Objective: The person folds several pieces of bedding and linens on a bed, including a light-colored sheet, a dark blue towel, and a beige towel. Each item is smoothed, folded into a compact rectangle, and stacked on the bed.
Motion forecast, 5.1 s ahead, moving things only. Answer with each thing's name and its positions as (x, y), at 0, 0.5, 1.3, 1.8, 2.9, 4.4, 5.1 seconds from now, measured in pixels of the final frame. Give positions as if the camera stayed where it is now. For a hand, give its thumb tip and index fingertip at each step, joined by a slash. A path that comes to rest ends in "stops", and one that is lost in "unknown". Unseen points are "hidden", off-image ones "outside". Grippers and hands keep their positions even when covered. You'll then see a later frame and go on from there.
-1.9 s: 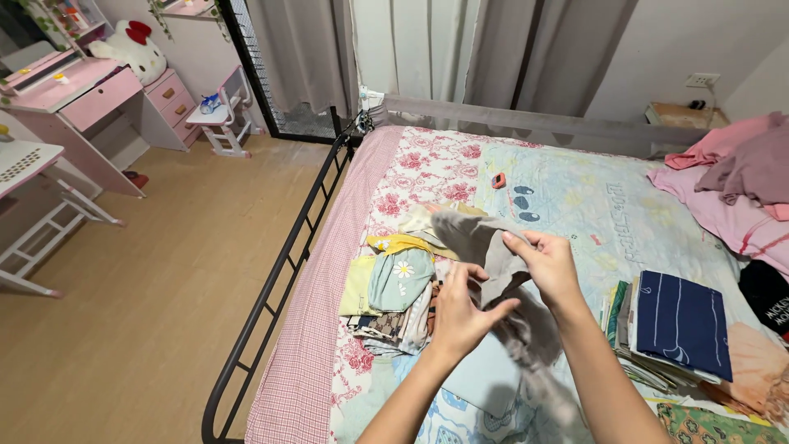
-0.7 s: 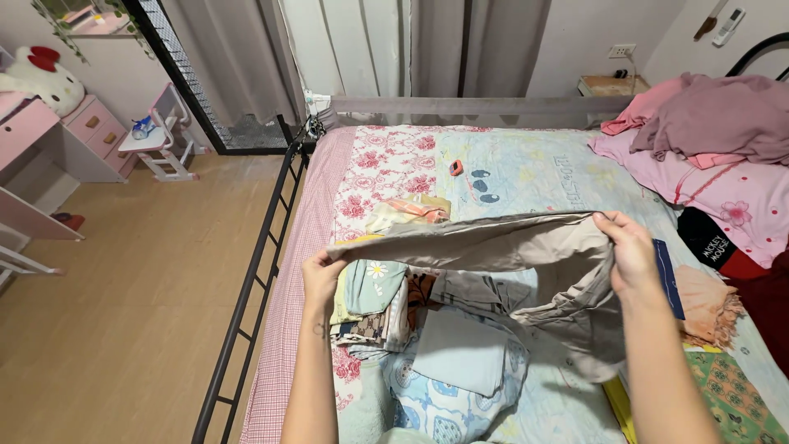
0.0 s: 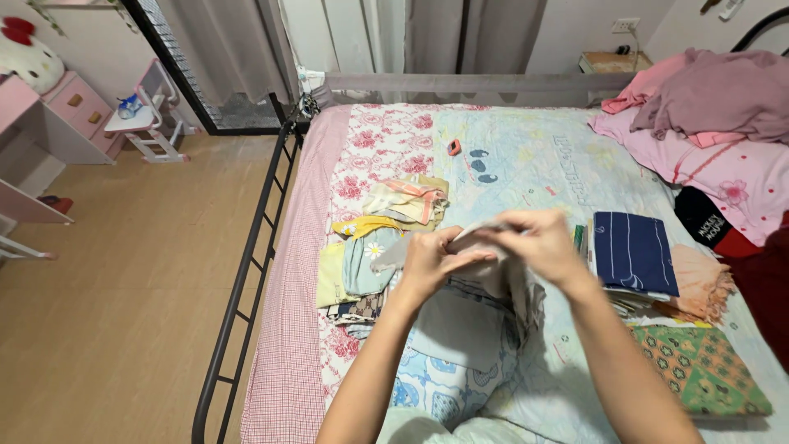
beige-gray cloth: (491, 259) (546, 192) (511, 205) (504, 249) (547, 284) (622, 263) (443, 226)
left hand: (478, 255)/(464, 249) (377, 162)/(385, 146) (354, 199)/(359, 189) (500, 217)/(485, 178) (506, 262)/(489, 249) (377, 263)/(375, 257) (402, 202)/(403, 203)
right hand: (494, 234)/(487, 224) (692, 81)/(694, 90) (675, 131)/(666, 130) (514, 216)/(514, 199) (608, 185)/(616, 174) (745, 127)/(741, 137) (482, 245)/(478, 213)

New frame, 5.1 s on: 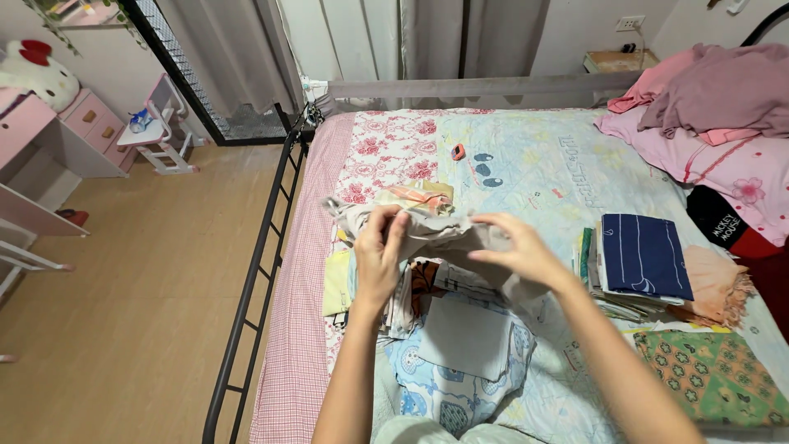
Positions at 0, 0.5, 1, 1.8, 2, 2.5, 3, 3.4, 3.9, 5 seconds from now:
beige-gray cloth: (444, 237) (420, 264) (452, 270) (499, 291) (510, 279) (513, 303) (541, 274) (503, 265) (486, 273) (500, 243)
left hand: (401, 215)/(403, 215) (340, 215)/(343, 209) (453, 252)/(455, 244) (471, 276)/(465, 271) (478, 285)/(470, 277) (482, 289)/(457, 278) (456, 306)/(458, 297) (359, 242)/(355, 235) (364, 245)/(378, 226) (363, 195)/(368, 183)
right hand: (484, 254)/(480, 222) (498, 284)/(497, 269) (481, 276)/(476, 254) (520, 240)/(525, 234) (515, 247)/(532, 245) (530, 250)/(541, 244) (583, 211)/(593, 207) (607, 229)/(614, 221) (607, 256)/(568, 244) (629, 198)/(642, 195)

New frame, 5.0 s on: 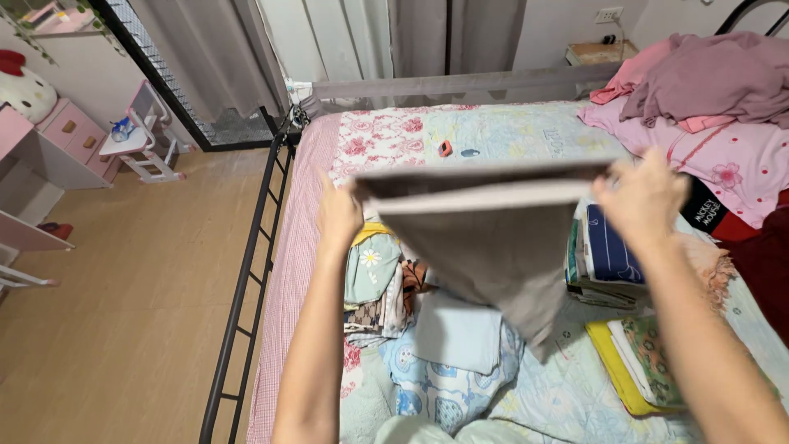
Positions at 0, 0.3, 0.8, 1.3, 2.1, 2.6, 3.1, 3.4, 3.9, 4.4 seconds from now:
beige-gray cloth: (487, 241) (477, 145) (445, 249) (436, 270) (433, 269) (437, 269) (452, 259) (468, 267) (468, 272) (440, 224)
left hand: (350, 200)/(354, 188) (341, 213)/(333, 198) (329, 250)/(324, 255) (338, 269)/(309, 246) (364, 275)/(305, 251) (366, 277)/(339, 254) (401, 308)/(407, 237) (417, 323)/(450, 249) (420, 335)/(457, 253) (442, 228)/(430, 198)
right hand: (608, 190)/(621, 187) (591, 228)/(588, 228) (549, 299)/(519, 278) (505, 359)/(480, 338) (484, 365)/(457, 350) (475, 365)/(450, 336) (509, 251)/(504, 232) (505, 221)/(497, 212) (512, 219)/(503, 214) (472, 214)/(464, 201)

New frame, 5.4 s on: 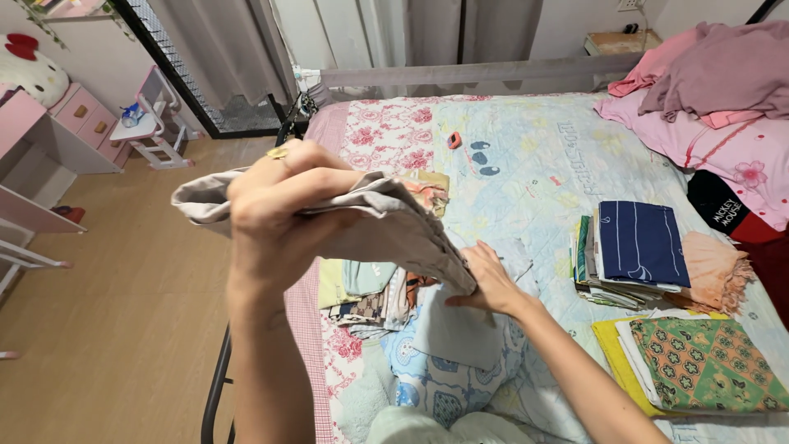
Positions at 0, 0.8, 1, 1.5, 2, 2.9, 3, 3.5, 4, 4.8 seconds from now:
beige-gray cloth: (382, 228) (332, 239) (334, 260) (397, 269) (481, 212) (432, 258) (432, 260) (429, 261) (460, 265) (514, 237)
left hand: (368, 216)/(363, 177) (172, 187)/(163, 189) (148, 209)/(147, 206) (184, 268)/(194, 275) (253, 253)/(248, 250) (465, 297)/(478, 285) (460, 303)/(476, 290) (468, 306)/(477, 295) (442, 276)/(454, 261) (481, 254)/(484, 234)
right hand: (447, 305)/(449, 249) (530, 292)/(520, 284) (552, 298)/(545, 285) (620, 262)/(617, 248) (704, 187)/(717, 174) (519, 301)/(501, 270) (513, 295)/(494, 272) (491, 290)/(487, 277) (535, 295)/(526, 272) (523, 224)/(549, 209)

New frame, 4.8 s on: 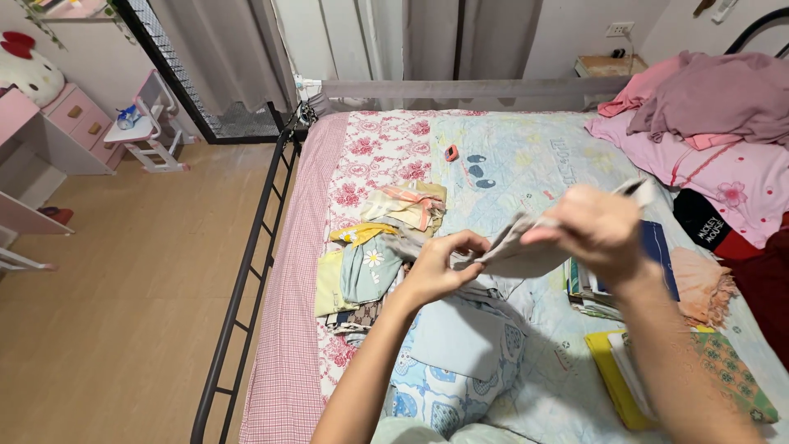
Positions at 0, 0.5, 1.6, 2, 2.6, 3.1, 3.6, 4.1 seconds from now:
beige-gray cloth: (518, 250) (606, 214) (712, 201) (640, 222) (468, 318) (481, 306) (474, 287) (495, 200)
left hand: (485, 266)/(488, 247) (542, 288)/(536, 264) (560, 317)/(533, 266) (519, 319)/(505, 329) (471, 275)/(473, 285) (448, 262)/(453, 265) (439, 248)/(423, 233) (448, 168)/(441, 154)
right hand: (528, 237)/(552, 224) (700, 85)/(714, 95) (749, 52)/(786, 12) unknown

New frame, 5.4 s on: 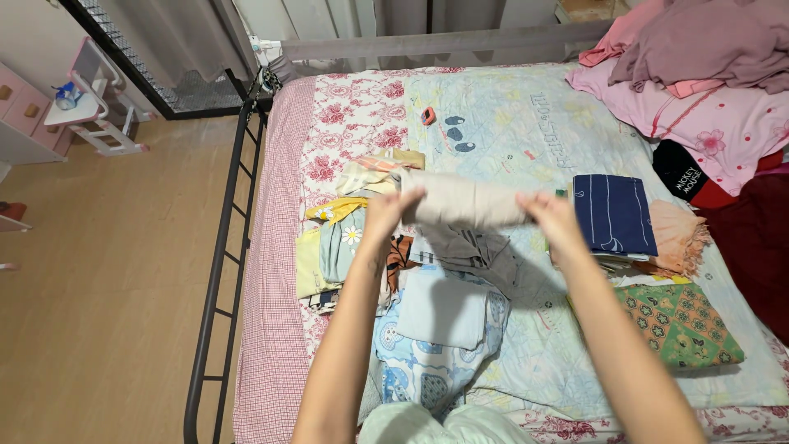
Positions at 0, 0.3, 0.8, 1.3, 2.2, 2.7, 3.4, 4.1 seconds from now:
beige-gray cloth: (466, 202) (445, 295) (443, 293) (445, 306) (446, 298) (446, 277) (458, 286) (459, 266)
left hand: (417, 198)/(416, 206) (416, 325)/(409, 331) (408, 315)/(403, 325) (412, 337)/(398, 341) (408, 300)/(410, 298) (409, 298)/(416, 272) (403, 258)/(416, 256) (402, 227)/(388, 213)
right hand: (521, 204)/(519, 210) (487, 323)/(487, 329) (487, 317)/(487, 322) (491, 335)/(494, 342) (477, 288)/(470, 288) (488, 219)/(459, 224) (508, 248)/(492, 257) (515, 235)/(495, 242)

